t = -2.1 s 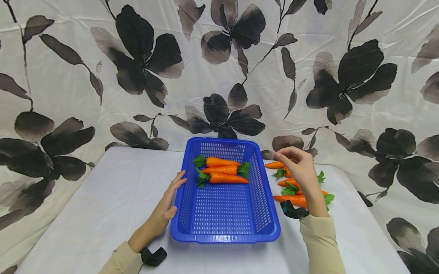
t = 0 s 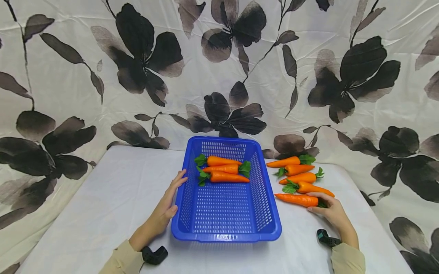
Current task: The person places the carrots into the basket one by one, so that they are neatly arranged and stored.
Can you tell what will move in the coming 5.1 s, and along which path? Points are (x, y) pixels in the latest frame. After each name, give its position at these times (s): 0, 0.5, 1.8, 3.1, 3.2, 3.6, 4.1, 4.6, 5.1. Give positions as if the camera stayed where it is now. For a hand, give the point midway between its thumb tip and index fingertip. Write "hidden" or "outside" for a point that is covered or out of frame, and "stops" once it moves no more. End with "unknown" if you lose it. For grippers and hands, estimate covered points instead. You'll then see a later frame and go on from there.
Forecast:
orange toy carrot with green leaves: (302, 200) (302, 200) (299, 173) (248, 157) (244, 159) (230, 170) (224, 181) (224, 186) (224, 186)
right hand: (299, 198) (299, 198) (299, 174) (250, 157) (246, 159) (235, 169) (228, 179) (229, 184) (229, 184)

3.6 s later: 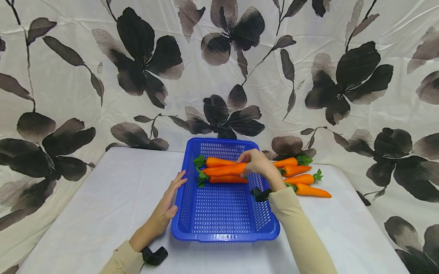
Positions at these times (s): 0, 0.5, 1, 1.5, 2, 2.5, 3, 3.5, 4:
orange toy carrot with green leaves: (229, 170) (223, 181) (223, 187) stops
right hand: (233, 169) (227, 180) (228, 185) (228, 185) (233, 171) (255, 157) (290, 163) (309, 179) (313, 184)

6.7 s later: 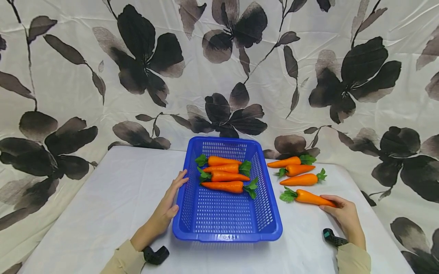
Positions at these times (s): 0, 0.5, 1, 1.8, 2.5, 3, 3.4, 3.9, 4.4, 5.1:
orange toy carrot with green leaves: hidden (312, 197) (307, 186) (298, 166) (263, 157) (236, 166) (225, 182) (225, 190) stops

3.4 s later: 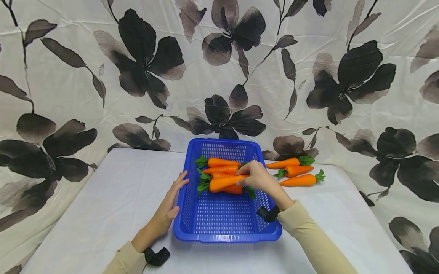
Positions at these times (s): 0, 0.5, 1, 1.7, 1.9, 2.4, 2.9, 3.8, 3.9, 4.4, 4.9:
orange toy carrot with green leaves: (225, 183) (225, 191) (226, 193) stops
right hand: (230, 179) (228, 186) (231, 191) (233, 194) (234, 193) (234, 193) (247, 181) (303, 162) (305, 163) (306, 175) (302, 179)

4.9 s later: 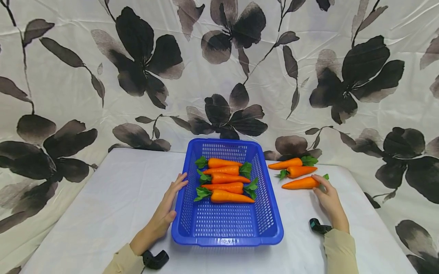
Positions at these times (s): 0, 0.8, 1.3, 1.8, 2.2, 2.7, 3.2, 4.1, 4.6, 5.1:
orange toy carrot with green leaves: (304, 183) (304, 190) (306, 196) (307, 202) (308, 202) (307, 196) (305, 182) (265, 166) (236, 178) (224, 201)
right hand: (305, 180) (305, 188) (305, 196) (307, 202) (307, 202) (306, 197) (304, 183) (269, 168) (240, 177) (226, 197)

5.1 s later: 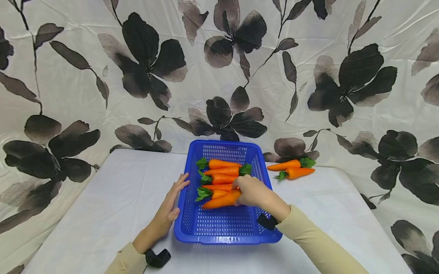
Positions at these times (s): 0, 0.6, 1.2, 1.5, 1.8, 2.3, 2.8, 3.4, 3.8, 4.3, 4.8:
orange toy carrot with green leaves: (298, 173) (298, 173) (298, 173) (298, 173) (298, 173) (298, 173) (298, 173) (298, 173) (297, 173) (295, 178) (291, 188)
right hand: (227, 196) (227, 206) (229, 203) (231, 196) (239, 180) (267, 153) (300, 153) (300, 172) (299, 174) (298, 181) (296, 192)

